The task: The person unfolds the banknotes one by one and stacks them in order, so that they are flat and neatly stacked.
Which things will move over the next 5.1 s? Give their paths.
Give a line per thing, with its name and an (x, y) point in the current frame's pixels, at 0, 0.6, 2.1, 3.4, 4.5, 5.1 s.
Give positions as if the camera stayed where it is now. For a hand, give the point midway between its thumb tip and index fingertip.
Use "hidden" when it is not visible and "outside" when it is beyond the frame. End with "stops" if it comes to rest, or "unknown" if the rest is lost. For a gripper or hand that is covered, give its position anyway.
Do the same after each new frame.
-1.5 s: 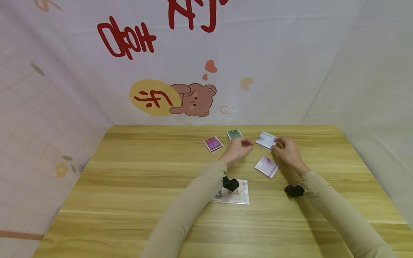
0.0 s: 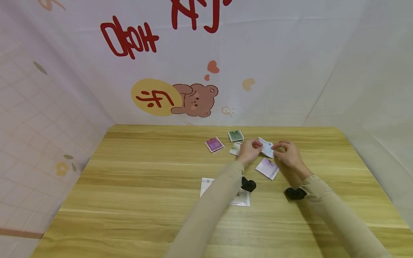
blue 10 banknote: (267, 148) (262, 147) (245, 154) (245, 158) (236, 168) (231, 174)
left hand: (263, 148) (257, 149) (247, 157) (232, 154) (217, 165) (211, 171)
right hand: (276, 151) (273, 149) (252, 154) (257, 158) (257, 167) (252, 173)

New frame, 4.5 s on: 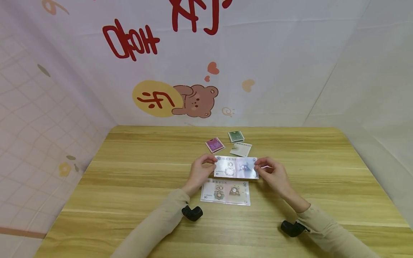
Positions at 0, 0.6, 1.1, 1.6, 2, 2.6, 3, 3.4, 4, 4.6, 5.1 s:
blue 10 banknote: (236, 168) (232, 175) (229, 182) (228, 188) (227, 190) (230, 190) (230, 191) (229, 195) (232, 193) stops
left hand: (217, 165) (211, 171) (208, 177) (207, 185) (207, 186) (207, 187) (206, 188) (205, 189) (206, 180) (218, 175) (229, 175)
right hand: (257, 167) (252, 173) (248, 182) (245, 189) (246, 191) (245, 192) (245, 192) (245, 192) (250, 181) (265, 175) (275, 171)

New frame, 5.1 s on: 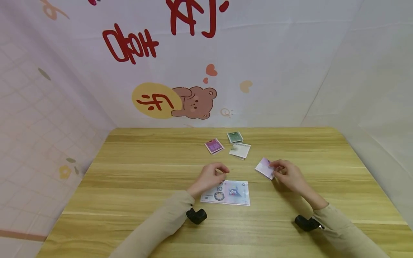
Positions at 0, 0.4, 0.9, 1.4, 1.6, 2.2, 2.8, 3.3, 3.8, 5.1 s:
light purple 5 banknote: (265, 168) (266, 169) (265, 169) (265, 168) (264, 168) (265, 168) (266, 173) (258, 170) (250, 165) (248, 168)
left hand: (228, 175) (237, 176) (249, 171) (260, 168) (261, 167) (264, 166) (263, 170) (253, 168) (245, 166) (247, 170)
right hand: (274, 170) (276, 166) (275, 166) (274, 166) (273, 166) (272, 166) (271, 170) (263, 172) (257, 175) (250, 169)

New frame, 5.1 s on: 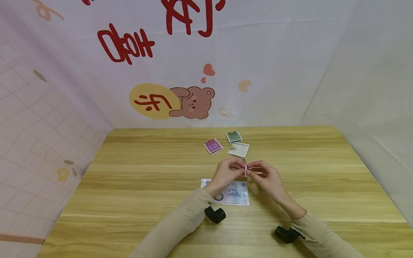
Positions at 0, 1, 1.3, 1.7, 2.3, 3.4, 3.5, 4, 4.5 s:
light purple 5 banknote: (246, 168) (239, 171) (237, 172) (234, 174) (229, 182) (225, 190) stops
left hand: (246, 170) (223, 169) (218, 173) (214, 175) (210, 183) (206, 192) stops
right hand: (248, 170) (257, 170) (256, 172) (253, 174) (248, 182) (242, 192) stops

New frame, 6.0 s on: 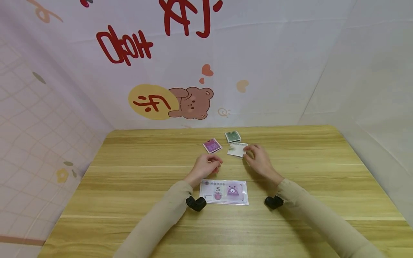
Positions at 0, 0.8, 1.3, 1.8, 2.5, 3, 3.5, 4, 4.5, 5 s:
pale green 1 banknote: (237, 150) (236, 152) (235, 153) (235, 157) (232, 159) (232, 162) (233, 161) (232, 161) stops
left hand: (221, 163) (225, 158) (227, 155) (227, 158) (225, 160) (225, 163) (228, 164) (233, 162) (230, 163) (227, 160)
right hand: (245, 153) (243, 155) (242, 157) (242, 161) (243, 161) (244, 162) (240, 161) (233, 163) stops

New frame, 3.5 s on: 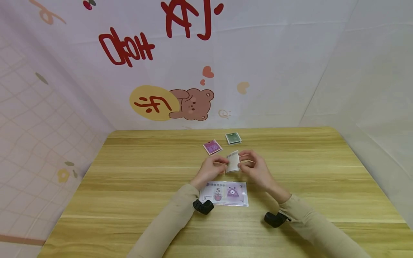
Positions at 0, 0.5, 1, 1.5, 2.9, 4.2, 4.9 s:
pale green 1 banknote: (233, 162) (232, 162) (230, 162) (229, 161) (227, 167) (224, 187) (224, 191)
left hand: (228, 165) (233, 163) (230, 164) (227, 161) (209, 167) (206, 188) (207, 190)
right hand: (240, 162) (233, 164) (233, 164) (234, 161) (245, 167) (242, 186) (240, 191)

